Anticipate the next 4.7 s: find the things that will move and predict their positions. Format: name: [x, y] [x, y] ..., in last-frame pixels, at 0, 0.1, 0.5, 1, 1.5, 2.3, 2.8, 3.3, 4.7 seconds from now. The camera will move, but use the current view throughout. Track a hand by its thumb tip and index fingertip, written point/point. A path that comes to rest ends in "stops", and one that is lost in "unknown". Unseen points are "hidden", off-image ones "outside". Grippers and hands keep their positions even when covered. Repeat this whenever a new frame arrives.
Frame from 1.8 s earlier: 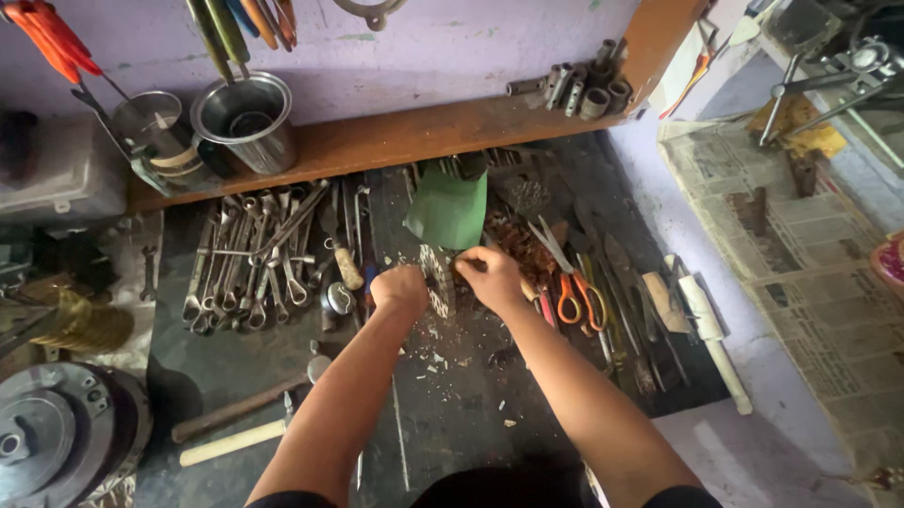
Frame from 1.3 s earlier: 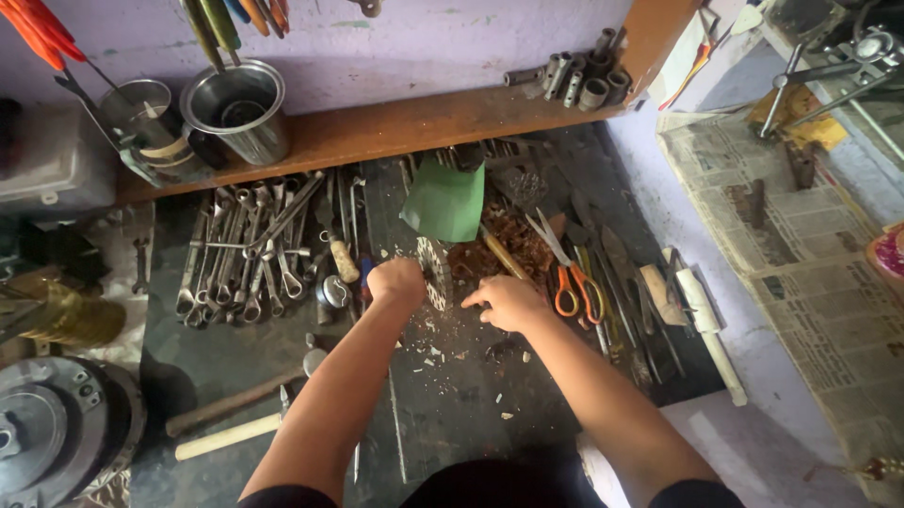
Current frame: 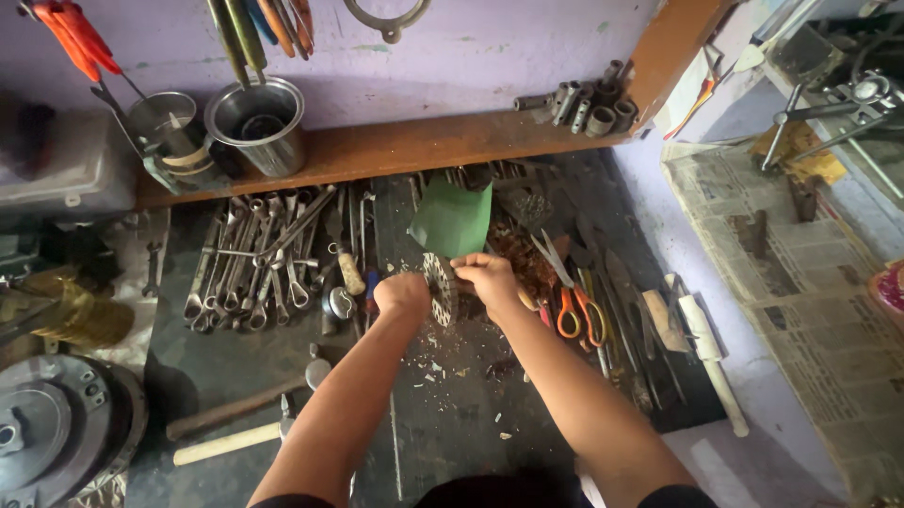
right hand: [459, 270]/[454, 265] [459, 266]/[456, 262] [459, 267]/[452, 263] [460, 267]/[457, 258] [459, 273]/[450, 262] [454, 272]/[450, 260] [454, 271]/[449, 258] [457, 269]/[457, 260] [489, 316]/[481, 300]

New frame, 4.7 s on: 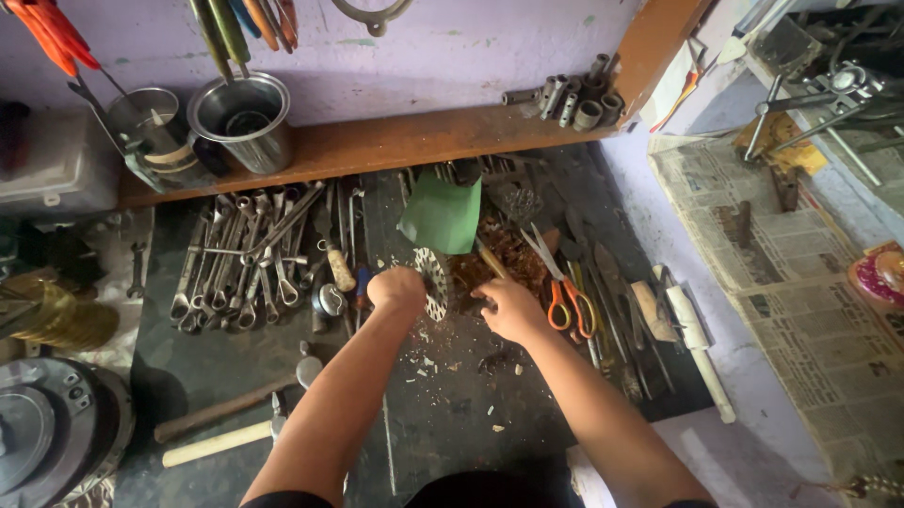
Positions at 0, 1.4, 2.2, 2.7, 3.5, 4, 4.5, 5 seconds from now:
left hand: [412, 287]/[409, 288] [410, 291]/[408, 291] [410, 291]/[408, 292] [407, 291]/[406, 293] [407, 294]/[406, 294] [417, 304]/[412, 302] stops
right hand: [485, 310]/[477, 295] [465, 302]/[471, 286] [459, 298]/[455, 288] [465, 287]/[461, 278] [461, 302]/[453, 275] [459, 276]/[453, 271] stops

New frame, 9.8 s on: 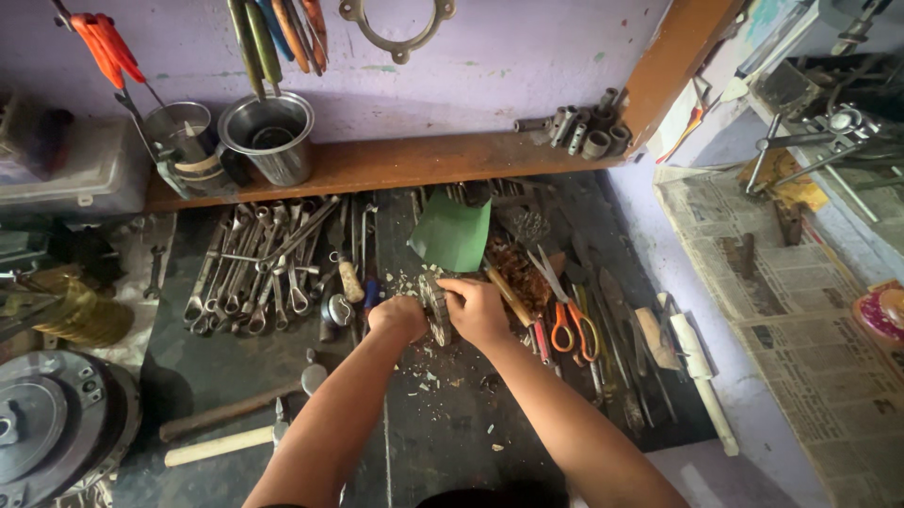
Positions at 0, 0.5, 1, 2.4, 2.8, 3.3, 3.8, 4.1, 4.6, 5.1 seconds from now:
slotted round metal stator with shaft: [436, 310] [436, 308] [437, 308] [436, 306] [438, 308] [449, 309] [463, 310] [454, 310] [451, 302] [442, 290]
left hand: [414, 317]/[412, 316] [415, 316]/[413, 315] [415, 317]/[413, 316] [421, 324]/[415, 314] [407, 293]/[408, 279] [416, 308]/[422, 294] [458, 304]/[449, 286] [424, 323]/[426, 313] [422, 313]/[420, 307] [420, 304]/[413, 300]
right hand: [449, 291]/[442, 279] [447, 296]/[445, 284] [453, 293]/[450, 287] [424, 303]/[444, 283] [430, 301]/[452, 282] [457, 312]/[467, 300] [476, 306]/[483, 303] [467, 298]/[473, 304] [465, 311]/[465, 296] [519, 315]/[519, 299]

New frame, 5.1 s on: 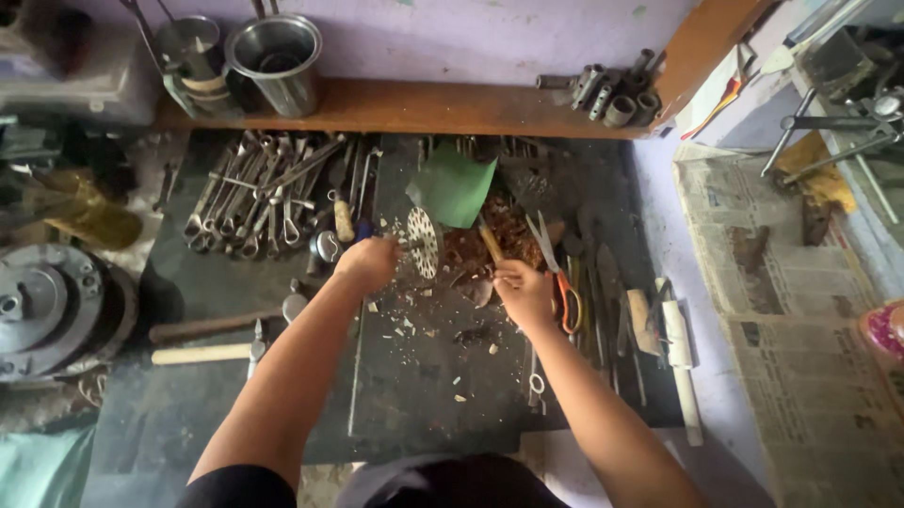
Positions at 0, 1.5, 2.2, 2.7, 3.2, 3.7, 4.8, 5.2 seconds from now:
slotted round metal stator with shaft: [422, 243] [425, 274] stops
green plastic sheet: [453, 185] [446, 183] [448, 182] [432, 195] [349, 185] [383, 184] [405, 180] [417, 185]
orange-handled scissors: [555, 271] [552, 273] [495, 206] [487, 200] [461, 261] [458, 266] [461, 270] [467, 268]
left hand: [397, 253]/[393, 250] [406, 188]/[400, 185] [410, 181]/[410, 179] [438, 247]/[438, 243] [406, 219]/[401, 215] [437, 224]/[432, 224] [448, 226]/[444, 228] [455, 232]/[453, 234]
right hand: [495, 278]/[498, 263] [551, 306]/[557, 306] [472, 234]/[478, 240] [466, 248]/[471, 236] [454, 302]/[469, 292] [445, 299]/[461, 292] [444, 301]/[464, 308] [446, 294]/[465, 311]

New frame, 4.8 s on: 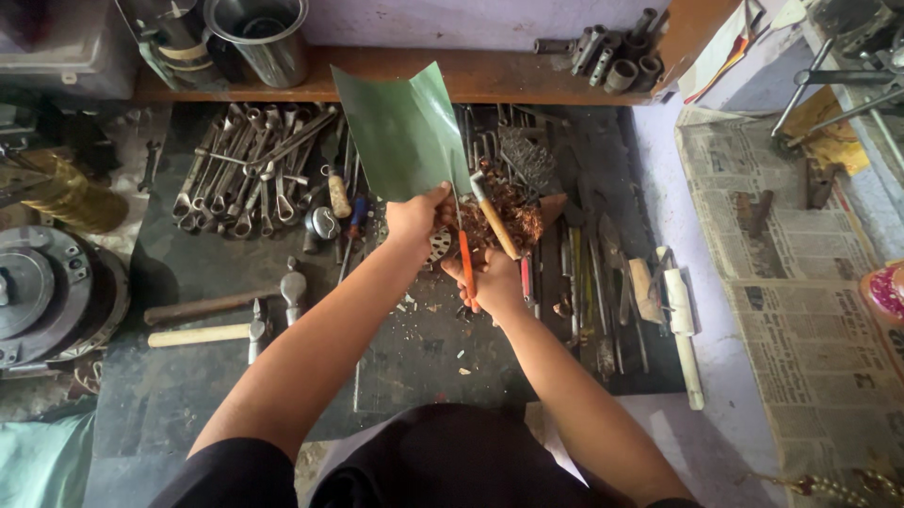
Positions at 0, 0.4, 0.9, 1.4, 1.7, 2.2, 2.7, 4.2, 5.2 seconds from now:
green plastic sheet: [403, 135] [414, 141] [423, 149] [426, 152] [430, 153] [431, 158] [440, 157] [462, 157] [475, 164]
orange-handled scissors: [462, 231] [468, 230] [471, 220] [472, 218] [474, 217] [473, 218] [480, 206] [488, 201] [495, 190]
left hand: [448, 185]/[443, 188] [456, 192]/[452, 195] [461, 200]/[457, 207] [464, 205]/[456, 206] [467, 208]/[455, 201] [466, 212]/[458, 206] [458, 221]/[454, 208] [471, 223]/[474, 226] [480, 237]/[482, 241]
right hand: [445, 264]/[465, 271] [447, 256]/[467, 274] [450, 243]/[461, 259] [452, 241]/[461, 256] [455, 239]/[464, 255] [457, 238]/[461, 252] [465, 221]/[459, 237] [471, 217]/[471, 234] [477, 209]/[480, 236]

